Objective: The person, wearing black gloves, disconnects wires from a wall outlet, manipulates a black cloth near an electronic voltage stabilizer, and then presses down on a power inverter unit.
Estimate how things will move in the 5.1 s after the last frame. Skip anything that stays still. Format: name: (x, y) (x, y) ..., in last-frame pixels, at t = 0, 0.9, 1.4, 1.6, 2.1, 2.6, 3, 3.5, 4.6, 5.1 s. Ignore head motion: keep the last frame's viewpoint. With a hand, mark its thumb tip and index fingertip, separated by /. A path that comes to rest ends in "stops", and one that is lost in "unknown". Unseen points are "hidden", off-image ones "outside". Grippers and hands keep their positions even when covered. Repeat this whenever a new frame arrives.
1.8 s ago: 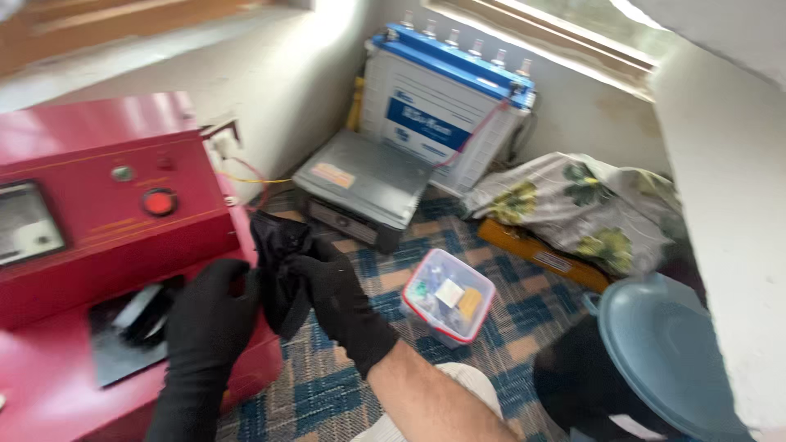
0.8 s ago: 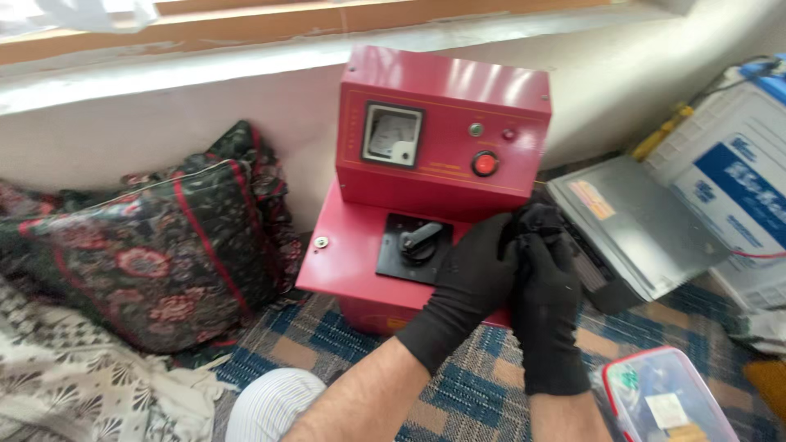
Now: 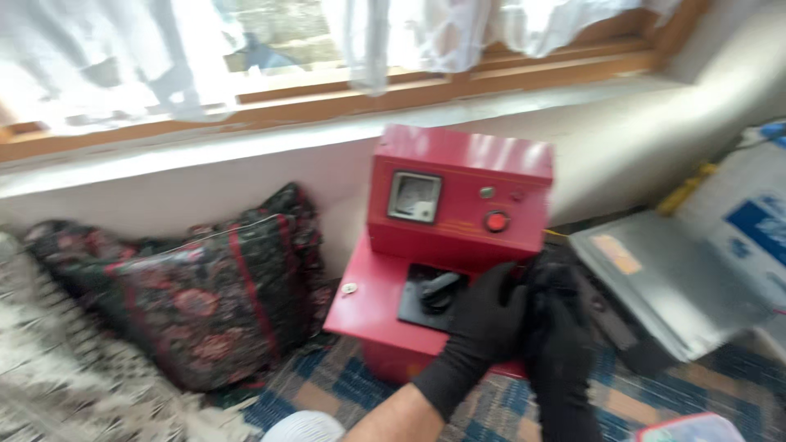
black cloth: (549, 276) (550, 301) (545, 301) (545, 300) (542, 301) (539, 302) (536, 309) (532, 307) (555, 304) (547, 309)
left hand: (521, 294)/(513, 268) (528, 295)/(518, 276) (523, 290)/(516, 288) (524, 289)/(515, 286) (527, 290)/(519, 283) (522, 291)/(513, 291) (513, 282)/(503, 286) (510, 278)/(501, 285) (535, 301)/(530, 292) (524, 290)/(521, 290)
right hand: (536, 306)/(543, 285) (545, 310)/(561, 290) (545, 315)/(562, 291) (552, 312)/(560, 289) (547, 310)/(557, 292) (543, 316)/(560, 290) (559, 305)/(556, 288) (544, 319)/(546, 295) (544, 313)/(560, 287) (593, 310)/(571, 291)

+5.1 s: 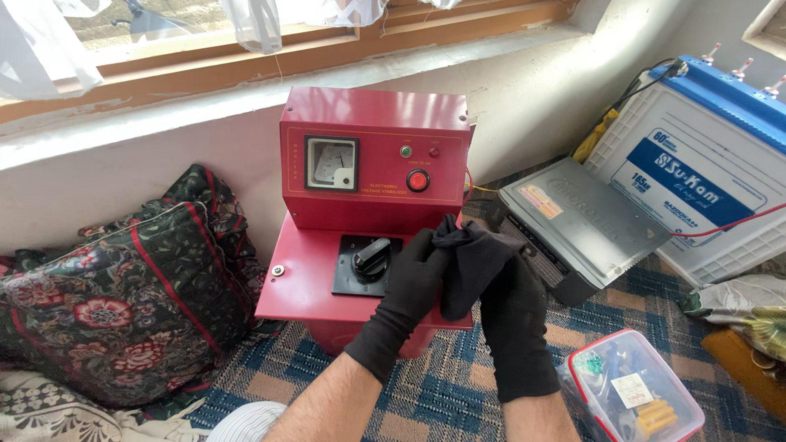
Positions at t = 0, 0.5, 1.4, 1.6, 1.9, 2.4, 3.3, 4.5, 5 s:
black cloth: (472, 262) (476, 264) (457, 266) (456, 265) (450, 264) (444, 254) (454, 253) (453, 239) (464, 240)
left hand: (448, 247)/(446, 247) (440, 245)/(447, 243) (430, 238)/(441, 228) (427, 236)/(439, 230) (429, 238)/(439, 228) (439, 244)/(440, 239) (440, 238)/(436, 239) (442, 245)/(436, 242) (434, 238)/(432, 240)
right hand: (512, 256)/(493, 241) (500, 268)/(507, 249) (515, 265)/(510, 249) (528, 267)/(527, 250) (495, 260)/(488, 241) (463, 249)/(453, 246) (482, 257)/(496, 236) (460, 257)/(456, 240) (478, 244)/(463, 235)

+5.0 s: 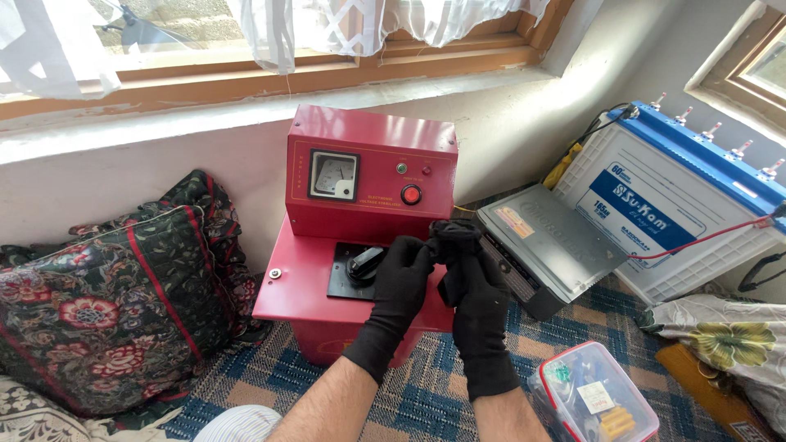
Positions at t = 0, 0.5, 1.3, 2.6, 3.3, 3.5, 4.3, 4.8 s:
black cloth: (454, 252) (447, 248) (443, 244) (420, 267) (402, 267) (395, 271) (379, 264) (374, 253)
left hand: (427, 249)/(424, 251) (430, 250)/(434, 250) (437, 254)/(434, 249) (389, 248)/(388, 239) (323, 240)/(293, 221) (321, 241)/(285, 220) (319, 242)/(270, 219) (323, 241)/(268, 216)
right hand: (468, 255)/(454, 247) (461, 260)/(450, 259) (450, 270)/(446, 258) (441, 253)/(437, 245) (420, 256)/(421, 243) (406, 265)/(418, 243) (382, 273)/(383, 263) (378, 263)/(380, 253)

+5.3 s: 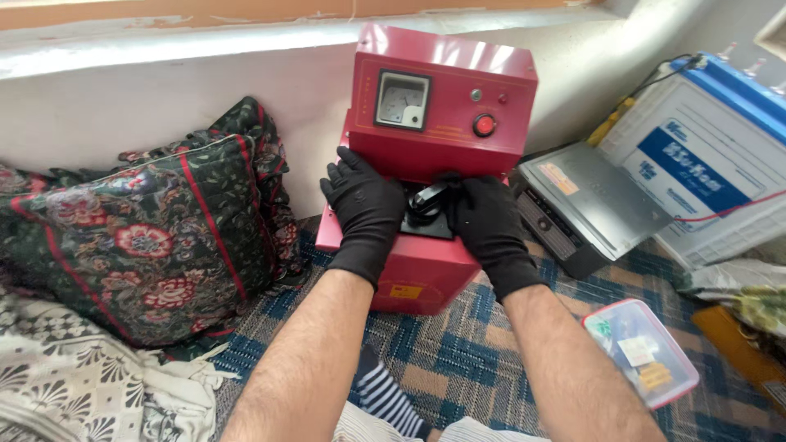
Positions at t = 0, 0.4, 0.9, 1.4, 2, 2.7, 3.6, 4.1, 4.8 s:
black cloth: (454, 194) (483, 215) (493, 186) (491, 171) (461, 176) (436, 181) (370, 178) (345, 182) (239, 240)
red voltage stabilizer: (426, 172) (412, 176) (407, 162) (392, 163) (372, 173) (356, 175) stops
left hand: (390, 178)/(334, 147) (360, 187)/(317, 181) (360, 190)/(327, 197) (356, 193)/(333, 199) (356, 195)/(325, 165) (359, 196)/(323, 168) (356, 194)/(328, 167) (339, 203)/(334, 182) (244, 257)/(245, 244)
right hand: (455, 195)/(456, 185) (484, 215)/(494, 198) (493, 186)/(502, 186) (487, 167)/(495, 169) (460, 187)/(462, 176) (434, 204)/(430, 184) (362, 201)/(370, 198) (342, 207)/(337, 191) (241, 255)/(231, 251)

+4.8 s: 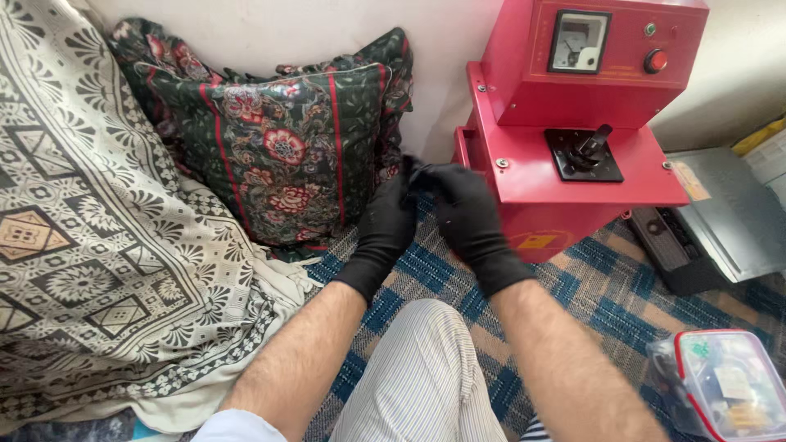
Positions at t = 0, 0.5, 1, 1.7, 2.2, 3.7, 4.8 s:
black cloth: (419, 174) (647, 114) (689, 157) (690, 150) (724, 163) (663, 140) (629, 149)
red voltage stabilizer: (574, 123) (574, 123) (603, 130) (601, 125) (606, 105) (589, 108) (572, 140)
left hand: (410, 192)/(408, 181) (509, 158)/(499, 128) (555, 172)/(534, 130) (554, 172)/(524, 134) (635, 176)/(599, 152) (610, 176)/(607, 126) (594, 187)/(580, 134)
right hand: (433, 186)/(424, 181) (649, 155)/(651, 135) (682, 175)/(681, 158) (697, 147)/(673, 174) (720, 154)/(722, 173) (661, 157)/(668, 145) (628, 172)/(643, 153)

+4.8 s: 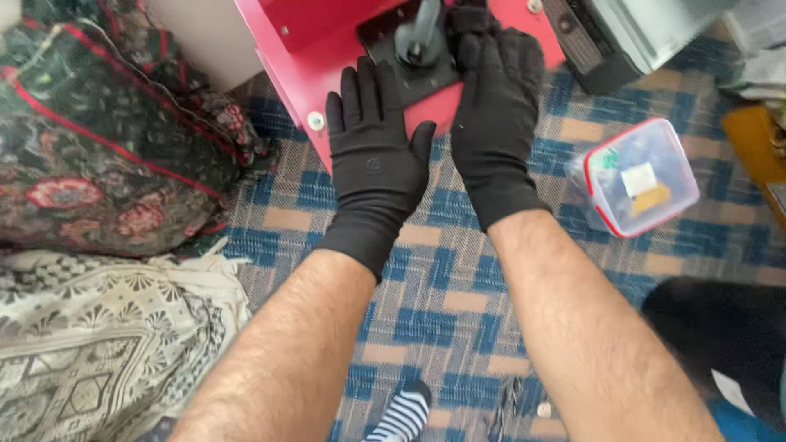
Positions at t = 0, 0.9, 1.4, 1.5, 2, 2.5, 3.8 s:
black cloth: (473, 27) (343, 415) outside hidden hidden hidden hidden
red voltage stabilizer: (387, 55) (358, 343) stops
left hand: (430, 121)/(384, 54) outside/(220, 427) unknown
right hand: (479, 64)/(494, 25) (390, 427)/(337, 367) unknown

